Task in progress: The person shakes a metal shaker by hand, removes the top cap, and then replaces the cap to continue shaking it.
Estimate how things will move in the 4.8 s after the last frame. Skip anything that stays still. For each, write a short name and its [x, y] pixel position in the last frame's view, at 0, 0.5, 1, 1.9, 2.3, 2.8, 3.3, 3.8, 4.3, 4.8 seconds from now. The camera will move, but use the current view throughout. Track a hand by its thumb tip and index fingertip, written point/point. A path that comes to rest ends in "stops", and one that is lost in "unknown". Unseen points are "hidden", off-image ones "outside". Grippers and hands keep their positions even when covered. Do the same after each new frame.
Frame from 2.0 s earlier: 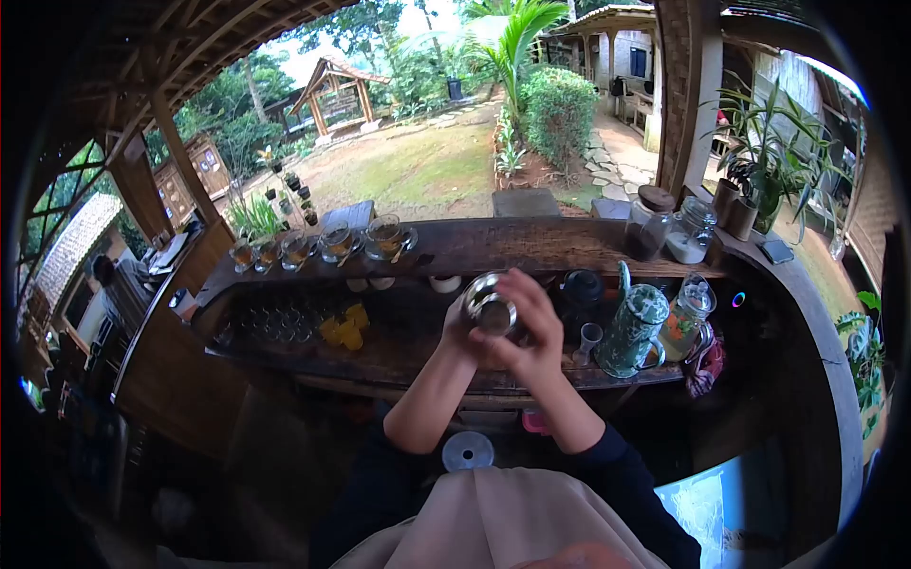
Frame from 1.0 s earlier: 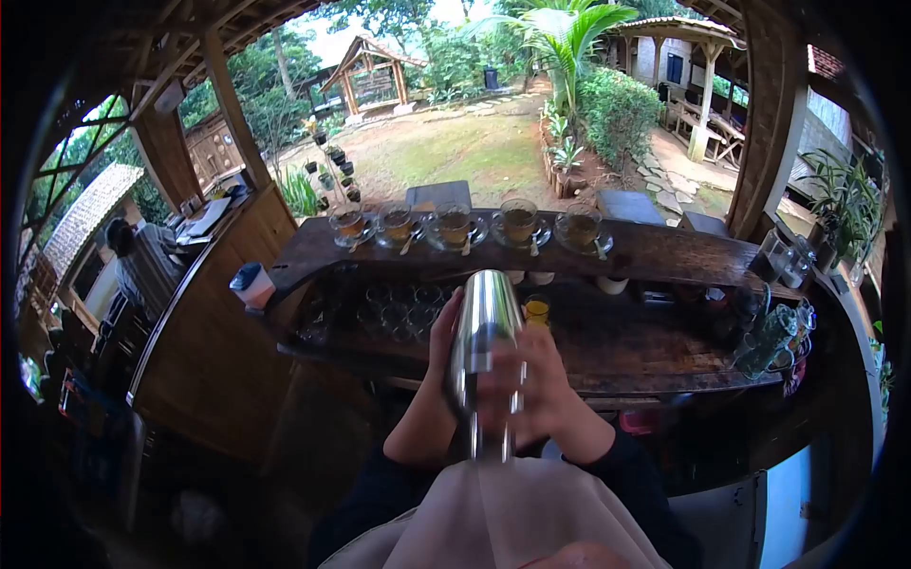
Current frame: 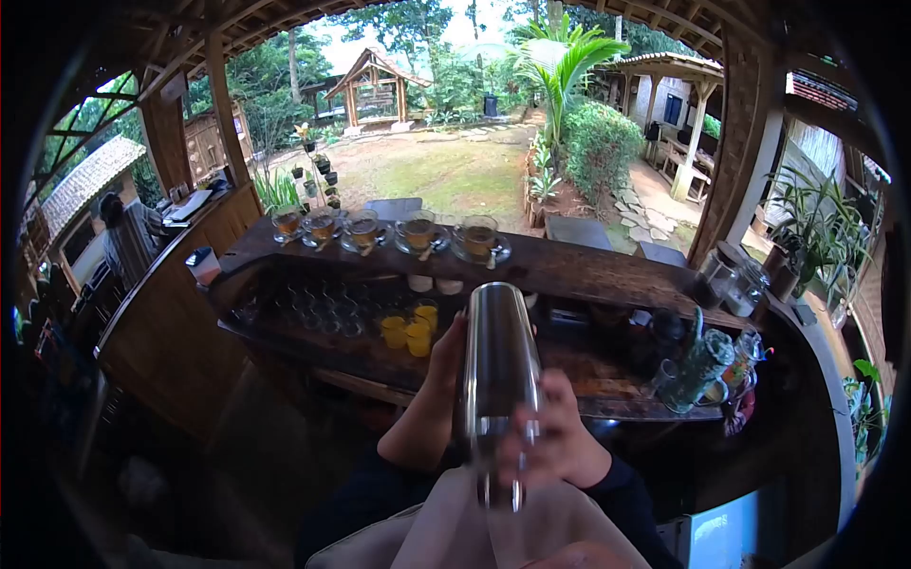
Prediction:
stainless steel cocktail shaker: [500, 387] [639, 444] [571, 492] [633, 376] [636, 394] [618, 367] [484, 333] [333, 318] [353, 334] [474, 346]
left hand: [455, 315]/[510, 308] [574, 376]/[609, 342] [470, 436]/[529, 372] [589, 338]/[638, 327] [564, 343]/[613, 334] [555, 330]/[590, 324] [448, 311]/[487, 304] [329, 300]/[352, 297] [361, 323]/[386, 316] [447, 337]/[476, 330]
right hand: [502, 462]/[497, 473] [640, 516]/[658, 535] [580, 547]/[581, 562] [654, 432]/[656, 413] [681, 443]/[681, 437] [657, 404]/[672, 370] [491, 366]/[490, 317] [310, 347]/[310, 308] [314, 368]/[319, 331] [456, 372]/[481, 330]

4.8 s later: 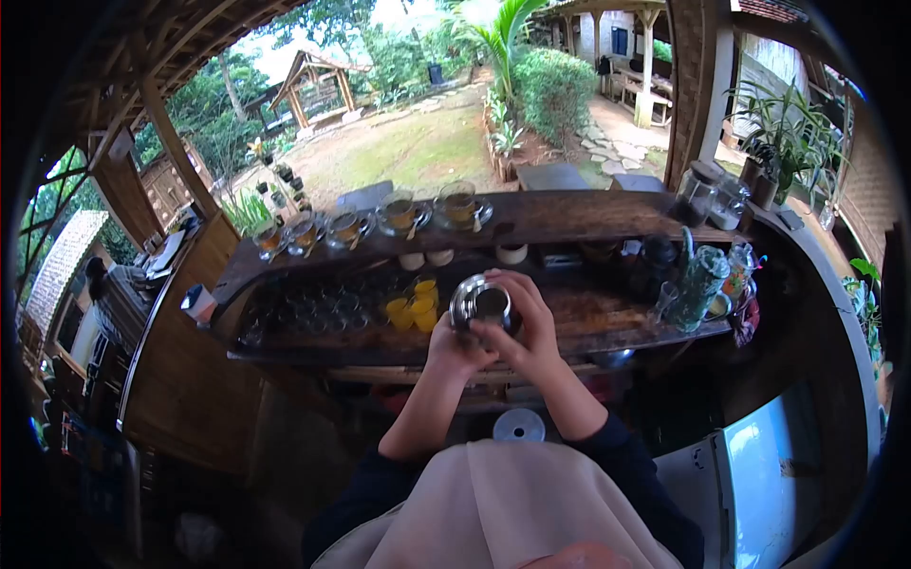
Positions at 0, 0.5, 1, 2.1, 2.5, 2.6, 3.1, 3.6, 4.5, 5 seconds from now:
stainless steel cocktail shaker: [483, 307] [612, 295] [710, 285] [768, 321] [713, 279] [736, 316] [657, 308] [565, 309] [323, 299] [301, 296]
left hand: [454, 306]/[480, 292] [567, 278]/[592, 271] [673, 249]/[690, 250] [724, 273]/[745, 281] [653, 271]/[679, 273] [706, 298]/[714, 280] [618, 279]/[645, 272] [516, 299]/[539, 293] [327, 258]/[352, 260] [298, 251]/[327, 255]
right hand: [474, 335]/[487, 290] [624, 318]/[640, 279] [719, 315]/[745, 285] [773, 346]/[806, 315] [732, 293]/[749, 264] [734, 335]/[770, 311] [663, 340]/[681, 293] [568, 333]/[574, 289] [317, 346]/[301, 331] [299, 340]/[283, 324]

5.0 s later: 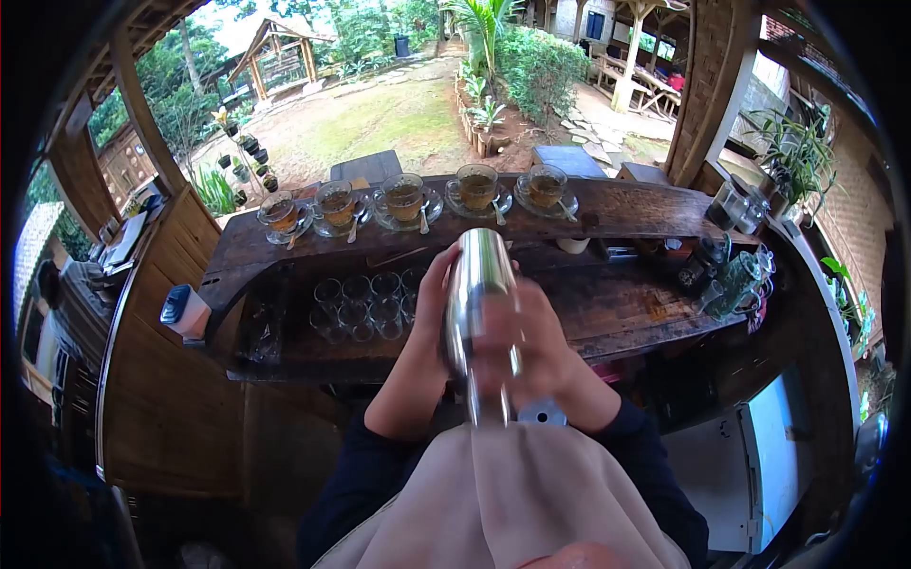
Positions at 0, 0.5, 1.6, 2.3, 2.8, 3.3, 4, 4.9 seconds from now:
stainless steel cocktail shaker: [483, 320] [502, 303] [697, 123] [854, 313] [868, 335] [849, 323] [775, 221] [580, 293]
left hand: [457, 244]/[496, 253] [441, 212]/[476, 201] [596, 81]/[624, 89] [859, 204]/[860, 204] [879, 248]/[878, 230] [858, 257]/[861, 246] [745, 186]/[760, 192] [670, 311]/[677, 307]
right hand: [492, 389]/[477, 372] [520, 377]/[517, 381] [749, 163]/[780, 117] [841, 334]/[850, 343] [858, 358]/[875, 361] [842, 328]/[864, 319] [789, 270]/[802, 235] [532, 229]/[506, 239]

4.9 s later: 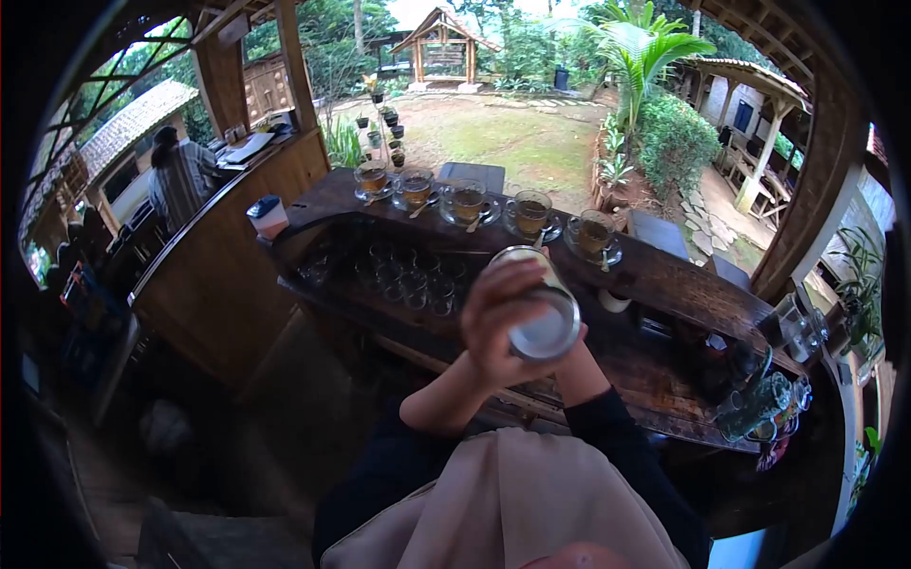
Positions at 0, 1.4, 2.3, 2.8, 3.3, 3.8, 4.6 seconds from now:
stainless steel cocktail shaker: [532, 303] [422, 300] [402, 236] [478, 216] [521, 231] [516, 253] [598, 366]
left hand: [576, 330]/[544, 301] [479, 314]/[376, 276] [428, 237]/[373, 196] [488, 240]/[459, 188] [535, 267]/[510, 193] [550, 274]/[497, 214] [625, 438]/[631, 401]
right hand: [542, 252]/[513, 251] [450, 251]/[401, 270] [450, 244]/[415, 255] [513, 254]/[477, 271] [565, 258]/[539, 239] [568, 241]/[532, 235] [640, 283]/[566, 268]

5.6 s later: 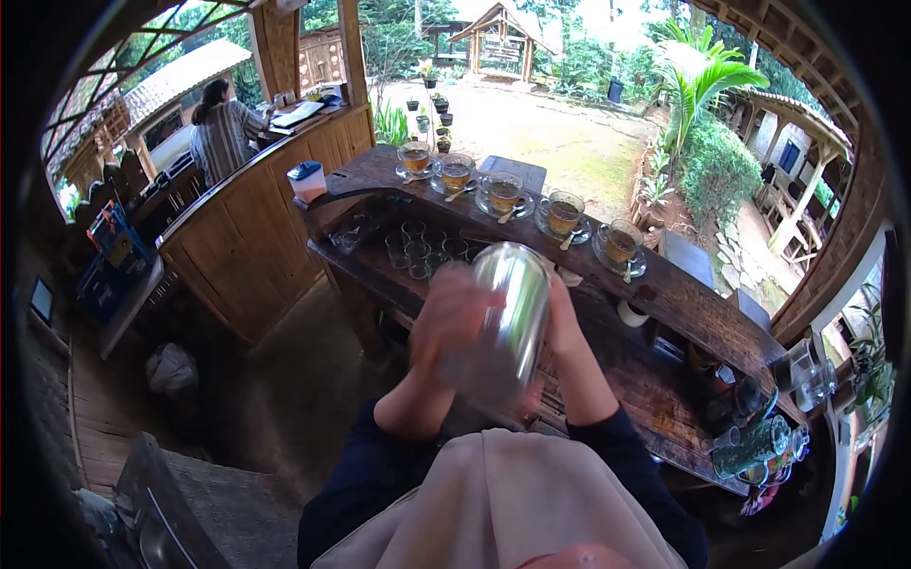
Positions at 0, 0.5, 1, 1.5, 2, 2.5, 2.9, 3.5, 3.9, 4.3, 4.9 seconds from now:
stainless steel cocktail shaker: [501, 324] [459, 284] [512, 319] [590, 385] [645, 420] [592, 400] [537, 350] [422, 315] [386, 262] [377, 255] [457, 263]
left hand: [535, 370]/[486, 317] [490, 319]/[423, 262] [551, 360]/[506, 297] [625, 442]/[620, 402] [674, 456]/[671, 416] [640, 448]/[622, 390] [584, 393]/[560, 348] [425, 379]/[395, 344] [404, 277]/[348, 219] [396, 274]/[345, 221] [487, 279]/[427, 215]
right hand: [558, 276]/[512, 255] [514, 251]/[482, 231] [553, 295]/[504, 279] [604, 343]/[564, 331] [674, 385]/[615, 372] [624, 370]/[573, 352] [585, 322]/[524, 333] [479, 260]/[420, 251] [428, 257]/[388, 267] [426, 243]/[397, 252] [499, 253]/[467, 248]

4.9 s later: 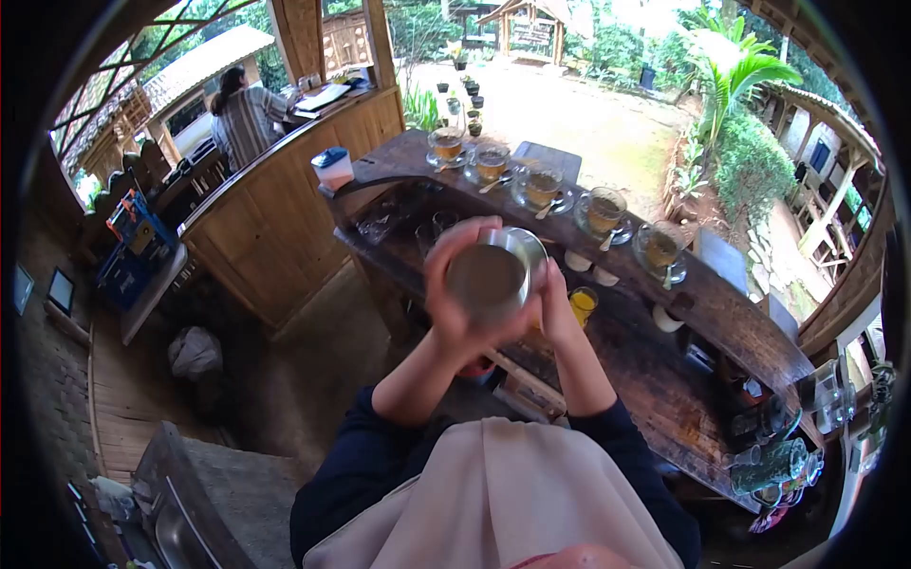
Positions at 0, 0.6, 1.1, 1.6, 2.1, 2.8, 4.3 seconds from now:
stainless steel cocktail shaker: [497, 275] [629, 418] [731, 504] [816, 426] hidden hidden [716, 481]
left hand: [531, 302]/[467, 228] [643, 448]/[660, 431] [707, 562]/outside [815, 450]/[828, 367] [848, 417]/[851, 449] unknown
right hand: [542, 261]/[505, 251] [661, 390]/[626, 303] [722, 494]/[735, 391] [819, 472]/[831, 449] unknown

